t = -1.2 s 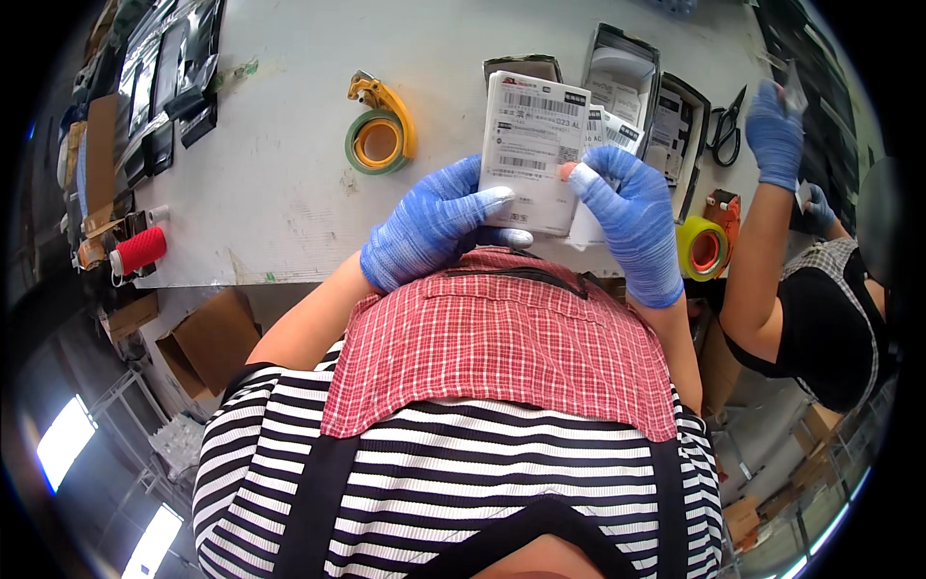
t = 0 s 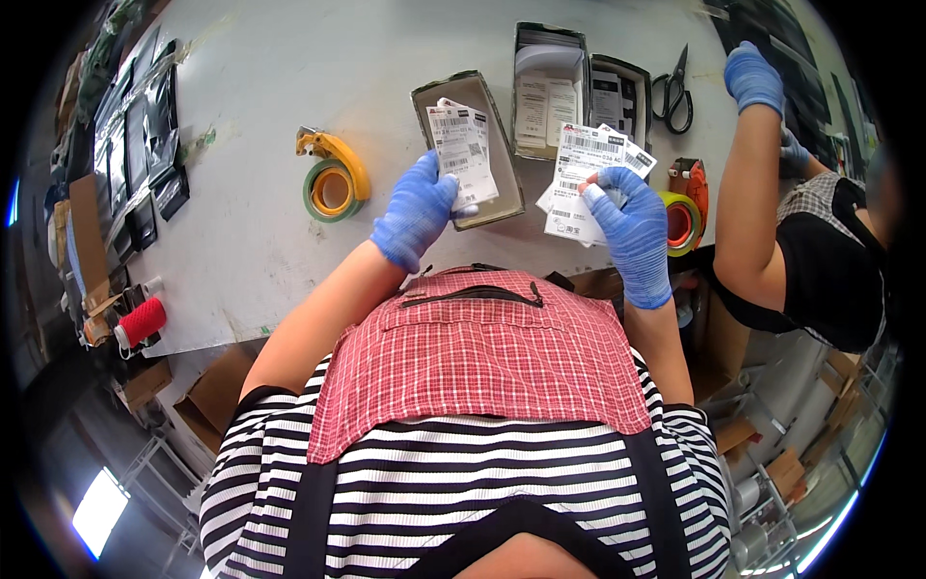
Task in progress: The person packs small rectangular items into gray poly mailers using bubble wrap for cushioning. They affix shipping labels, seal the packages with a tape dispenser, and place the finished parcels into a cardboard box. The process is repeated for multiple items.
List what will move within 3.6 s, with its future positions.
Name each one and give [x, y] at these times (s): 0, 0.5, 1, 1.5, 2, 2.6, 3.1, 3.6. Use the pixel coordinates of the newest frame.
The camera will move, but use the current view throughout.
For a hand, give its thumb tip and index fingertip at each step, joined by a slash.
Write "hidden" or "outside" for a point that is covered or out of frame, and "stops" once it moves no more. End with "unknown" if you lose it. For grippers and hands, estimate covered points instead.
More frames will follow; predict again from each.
thick stack of white shipping labels: [463, 153] [467, 196] hidden hidden hidden hidden hidden hidden
small bunch of white shipping labels: [589, 178] [513, 166] [480, 161] [459, 129] stops
left hand: [458, 178]/[464, 154] [472, 172]/[458, 136] [464, 184]/[469, 182] [422, 232]/[406, 199] [326, 370]/[325, 347] [273, 435]/[273, 426] [262, 420]/[264, 416] [266, 393]/[269, 392]
right hand: [588, 188]/[590, 189] [532, 181]/[524, 165] [504, 170]/[510, 111] [527, 192]/[521, 167] [370, 318]/[367, 307] [195, 281]/[189, 260] [174, 293]/[170, 277] [492, 120]/[526, 97]

